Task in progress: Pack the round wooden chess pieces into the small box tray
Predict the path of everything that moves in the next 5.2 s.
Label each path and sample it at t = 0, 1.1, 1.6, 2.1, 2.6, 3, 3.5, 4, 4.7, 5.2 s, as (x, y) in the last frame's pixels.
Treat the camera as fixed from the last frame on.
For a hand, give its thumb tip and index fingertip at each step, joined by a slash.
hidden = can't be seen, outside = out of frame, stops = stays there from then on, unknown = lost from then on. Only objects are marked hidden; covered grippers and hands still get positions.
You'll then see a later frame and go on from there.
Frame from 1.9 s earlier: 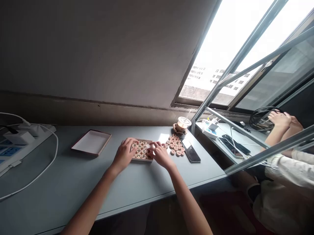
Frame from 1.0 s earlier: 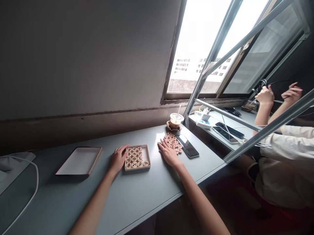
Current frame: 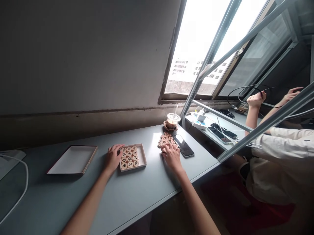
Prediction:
round wooden chess piece: (134, 149) (134, 149) (131, 148) (161, 144) hidden hidden hidden hidden hidden hidden
round wooden chess piece: (134, 153) (134, 153) (134, 153) (134, 153) (133, 153) (135, 150) (157, 147) hidden hidden hidden
round wooden chess piece: (135, 158) (135, 158) (135, 158) (135, 158) (135, 158) (135, 158) (135, 158) (133, 158) (156, 157) hidden
right hand: (163, 151)/(162, 151) (166, 151)/(165, 153) (131, 147)/(130, 148) (159, 147)/(159, 144) (136, 155)/(131, 152) (135, 153)/(137, 148) (159, 149)/(155, 147) (136, 157)/(132, 157) (157, 156)/(155, 155) (137, 167)/(135, 162)

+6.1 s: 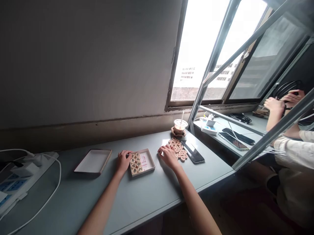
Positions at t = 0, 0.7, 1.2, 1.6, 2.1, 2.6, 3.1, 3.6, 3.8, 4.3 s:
round wooden chess piece: (136, 155) (136, 155) (136, 155) (136, 155) (139, 155) (156, 155) hidden hidden hidden hidden
round wooden chess piece: (137, 160) (137, 160) (137, 160) (137, 160) (137, 160) (137, 160) (137, 160) (154, 150) (164, 154) hidden
right hand: (161, 153)/(159, 155) (160, 157)/(156, 156) (161, 157)/(157, 154) (162, 152)/(158, 153) (141, 157)/(138, 154) (154, 155)/(156, 151) (153, 153)/(150, 153) (154, 153)/(155, 151) (166, 158)/(165, 155) (153, 159)/(149, 156)

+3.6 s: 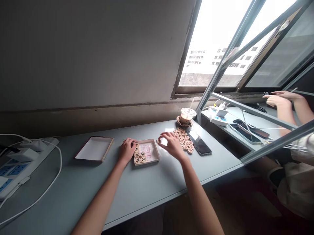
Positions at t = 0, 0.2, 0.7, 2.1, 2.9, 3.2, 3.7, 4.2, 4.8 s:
round wooden chess piece: (159, 140) (169, 145) hidden hidden hidden hidden hidden hidden hidden
round wooden chess piece: (143, 155) (143, 155) (143, 155) (167, 137) hidden hidden hidden hidden hidden
round wooden chess piece: (144, 160) (144, 160) (144, 160) (144, 160) (143, 160) (152, 147) (168, 135) hidden hidden
round wooden chess piece: (137, 147) (137, 147) (137, 147) (137, 147) (137, 147) (137, 147) (137, 147) (137, 147) (154, 134)
left hand: (134, 143)/(137, 142) (134, 143)/(137, 143) (134, 143)/(137, 142) (135, 143)/(137, 144) (134, 143)/(137, 143) (135, 143)/(137, 144) (135, 143)/(138, 144) (135, 143)/(138, 143) (131, 144)/(131, 135)
right hand: (159, 143)/(159, 141) (171, 148)/(170, 145) (157, 149)/(153, 146) (168, 136)/(166, 136) (146, 164)/(140, 160) (151, 149)/(150, 146) (168, 132)/(166, 132) (154, 139)/(150, 137) (155, 136)/(156, 135)

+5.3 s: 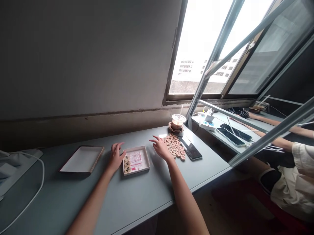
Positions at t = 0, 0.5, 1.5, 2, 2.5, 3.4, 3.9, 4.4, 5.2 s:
folded paper chessboard with red print: (135, 160) (135, 160) (135, 160) (135, 160) (135, 160) (135, 160) (125, 168) (147, 169) (157, 189)
round wooden chess piece: (127, 164) (127, 164) (125, 163) (149, 145) hidden hidden hidden hidden hidden
round wooden chess piece: (127, 170) (127, 170) (127, 170) (127, 170) (127, 170) (153, 145) stops
left hand: (124, 149)/(124, 144) (126, 149)/(125, 149) (127, 150)/(126, 150) (126, 150)/(126, 151) (126, 150)/(126, 152) (125, 150)/(127, 152) (124, 150)/(126, 152) (122, 152)/(124, 152) (111, 164)/(113, 170)
right hand: (154, 143)/(149, 141) (131, 158)/(125, 159) (128, 165)/(122, 160) (147, 148)/(146, 146) (144, 153)/(139, 149) (152, 143)/(151, 140) (133, 163)/(128, 160) (152, 161)/(152, 156) (162, 173)/(157, 166)

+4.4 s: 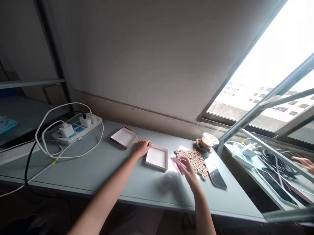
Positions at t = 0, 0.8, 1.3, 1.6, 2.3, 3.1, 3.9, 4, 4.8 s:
folded paper chessboard with red print: (178, 165) (177, 185) (183, 181) (160, 158) (158, 160) stops
round wooden chess piece: (176, 152) (176, 152) (176, 152) (176, 152) (177, 152) (168, 152) (153, 149) stops
left hand: (152, 144)/(152, 145) (144, 149)/(144, 155) (148, 143)/(147, 145) (151, 147)/(150, 142) (151, 148)/(151, 143) (153, 146)/(154, 145) (155, 151)/(156, 147) (154, 150)/(156, 147) (155, 151)/(156, 142)
right hand: (177, 163)/(177, 159) (181, 179)/(178, 170) (175, 169)/(172, 168) (161, 153)/(155, 148) (175, 156)/(174, 152) (167, 155)/(167, 153) (159, 155)/(160, 156) (159, 156)/(161, 156) (161, 152)/(162, 153)

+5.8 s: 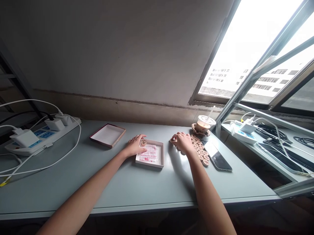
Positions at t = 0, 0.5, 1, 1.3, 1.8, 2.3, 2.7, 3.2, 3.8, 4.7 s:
round wooden chess piece: (173, 140) (151, 142) stops
round wooden chess piece: hidden hidden hidden (177, 142) (162, 140) (154, 144) stops
round wooden chess piece: hidden hidden hidden hidden hidden hidden (171, 137) (160, 144) stops
round wooden chess piece: hidden hidden hidden hidden hidden hidden (179, 149) (179, 148) (179, 147) (143, 147)
left hand: (146, 150)/(147, 137) (145, 149)/(147, 137) (146, 145)/(147, 138) (148, 145)/(147, 139) (147, 145)/(147, 139) (146, 145)/(146, 138) (143, 140)/(143, 135) (143, 141)/(143, 140) (142, 140)/(143, 140) (143, 138)/(145, 134)
right hand: (172, 140)/(173, 140) (151, 145)/(151, 142) (162, 138)/(161, 138) (178, 142)/(178, 142) (162, 141)/(163, 140) (167, 137)/(166, 135) (170, 138)/(171, 137) (160, 147)/(159, 142) (179, 148)/(178, 144) (163, 139)/(162, 138)

